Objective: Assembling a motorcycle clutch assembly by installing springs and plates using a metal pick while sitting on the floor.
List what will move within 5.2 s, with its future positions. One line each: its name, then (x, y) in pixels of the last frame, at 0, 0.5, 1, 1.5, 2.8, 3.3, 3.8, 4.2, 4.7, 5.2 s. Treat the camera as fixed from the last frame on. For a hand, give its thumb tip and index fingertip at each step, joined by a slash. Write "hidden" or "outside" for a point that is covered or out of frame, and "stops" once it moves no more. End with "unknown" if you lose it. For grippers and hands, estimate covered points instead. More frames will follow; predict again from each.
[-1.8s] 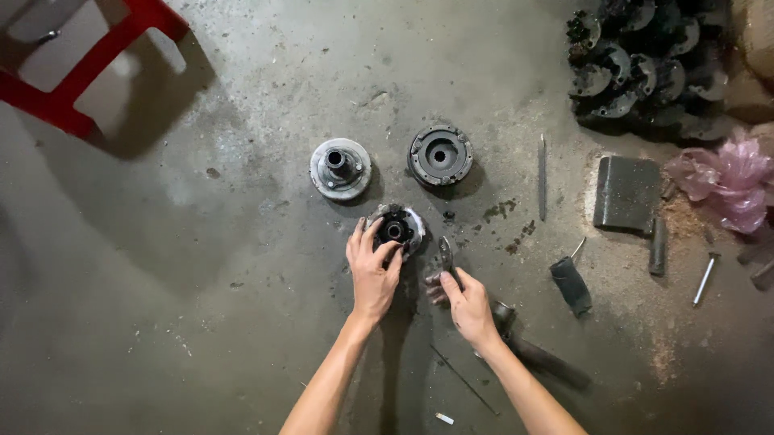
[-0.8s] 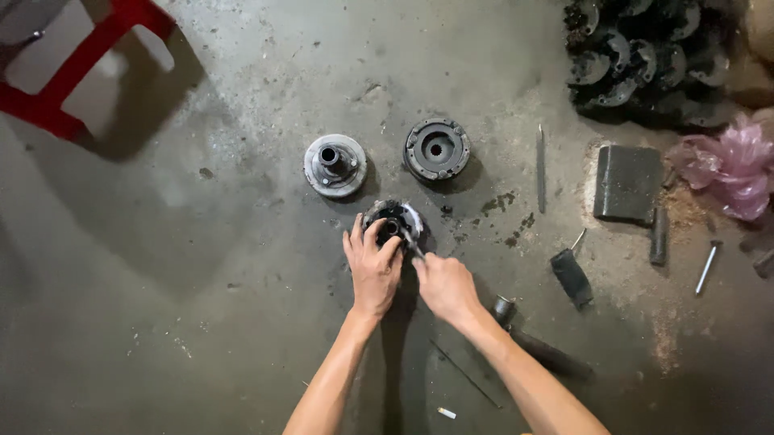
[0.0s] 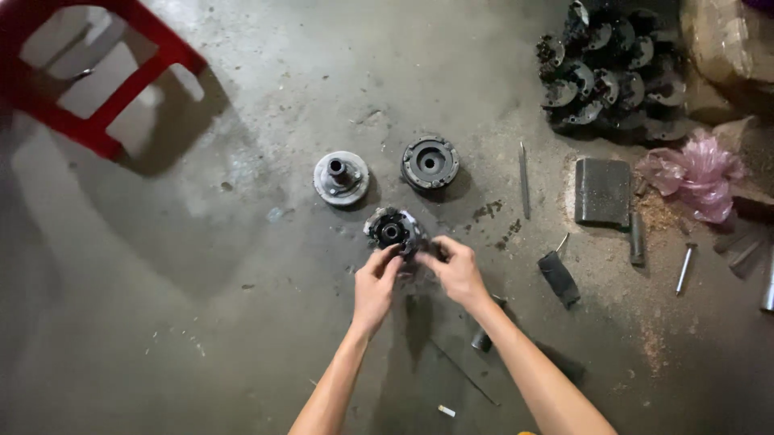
dark metal pliers: (428, 250) (434, 264) (408, 307) (410, 304) (431, 237) (426, 274) (430, 282) (426, 270) (424, 261) (417, 257)
small dark clutch spring: hidden (377, 257) (385, 284) (390, 289) (368, 274) hidden hidden hidden hidden hidden
left hand: (401, 262)/(402, 248) (379, 264)/(375, 252) (390, 298)/(392, 283) (398, 303)/(402, 290) (367, 277)/(364, 272) (380, 243)/(378, 239) (404, 257)/(402, 256) stops
right hand: (417, 258)/(424, 251) (437, 270)/(439, 287) (412, 315)/(428, 325) (413, 323)/(426, 328) (426, 246)/(426, 248) (422, 288)/(414, 285) (432, 293)/(430, 313) (429, 284)/(426, 301) (428, 275)/(424, 288) (420, 266)/(422, 273)

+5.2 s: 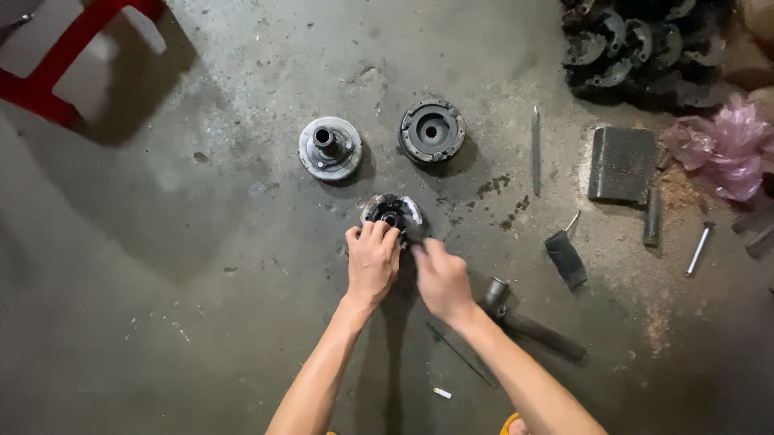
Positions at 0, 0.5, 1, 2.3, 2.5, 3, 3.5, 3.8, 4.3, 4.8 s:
black and silver clutch shoe assembly: (392, 220) (391, 222) (398, 253) (396, 251) (401, 251) (402, 250) (400, 250) (400, 249) (412, 250) (414, 238)
dark metal pliers: (415, 240) (472, 170) stops
thin metal pick: (460, 354) (435, 328) (441, 282) (401, 247) (402, 255) (397, 255) (396, 255) hidden hidden hidden
left hand: (400, 241)/(398, 237) (397, 258)/(363, 200) (399, 286)/(383, 222) (396, 257)/(384, 231) (395, 258)/(383, 232) (394, 252)/(386, 241) (392, 256)/(386, 242) (394, 258)/(386, 244) (393, 243)/(390, 249) (396, 246)/(390, 254)
right hand: (418, 249)/(420, 256) (454, 325)/(457, 314) (454, 290)/(444, 285) (417, 248)/(419, 247) (412, 264)/(413, 262) (410, 264)/(407, 262) (405, 256)/(400, 258) (394, 258)/(403, 259) (387, 245)/(390, 248) (369, 238)/(377, 242)

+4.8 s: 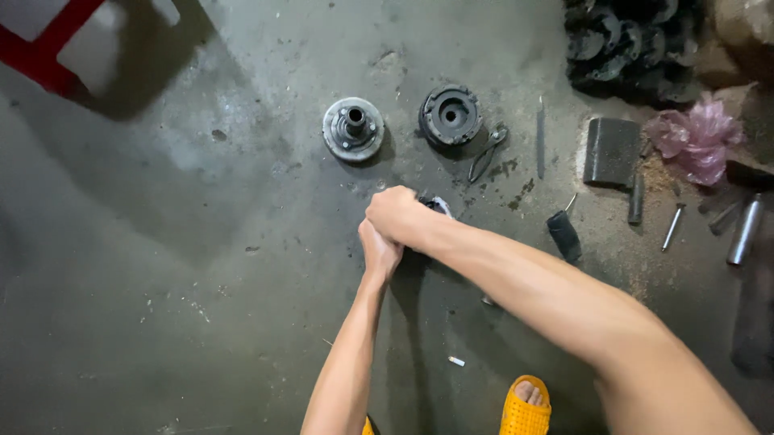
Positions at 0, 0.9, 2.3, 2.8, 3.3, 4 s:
thin metal pick: hidden (456, 179) (419, 220) (422, 223) (419, 224) hidden
left hand: (402, 224)/(396, 231) (420, 259)/(437, 196) (417, 218)/(406, 201) (416, 221)/(408, 203) (411, 221)/(408, 207) (409, 215)/(403, 209)
right hand: (381, 215)/(386, 219) (468, 182)/(468, 187) (432, 229)/(425, 222) (433, 234)/(428, 230) (428, 232)/(422, 226) (407, 199)/(407, 207)

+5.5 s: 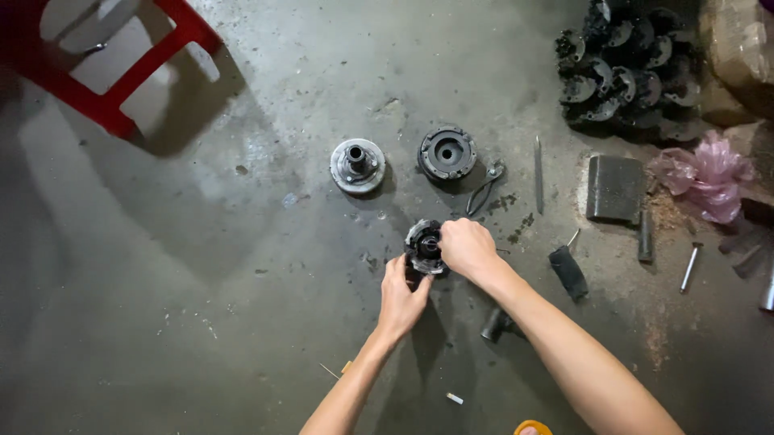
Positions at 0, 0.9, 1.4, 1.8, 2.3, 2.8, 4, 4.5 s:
black and silver clutch shoe assembly: (427, 247) (425, 249) (427, 248) (427, 249) (435, 255) (444, 244) (419, 242) (421, 246)
thin metal pick: (435, 244) (428, 247) (420, 254) (419, 256) hidden hidden hidden hidden
left hand: (432, 278)/(410, 255) (415, 255)/(402, 235) (416, 252)/(405, 234) (413, 254)/(406, 241) (402, 245)/(402, 249) (405, 260)/(394, 262) (405, 245)/(390, 235) (407, 249)/(394, 239)
right hand: (445, 244)/(451, 247) (442, 247)/(443, 253) (432, 267)/(430, 261) (430, 263)/(421, 261) (400, 247)/(404, 251) (399, 242)/(403, 248) (415, 233)/(403, 244) (509, 200)/(498, 177)

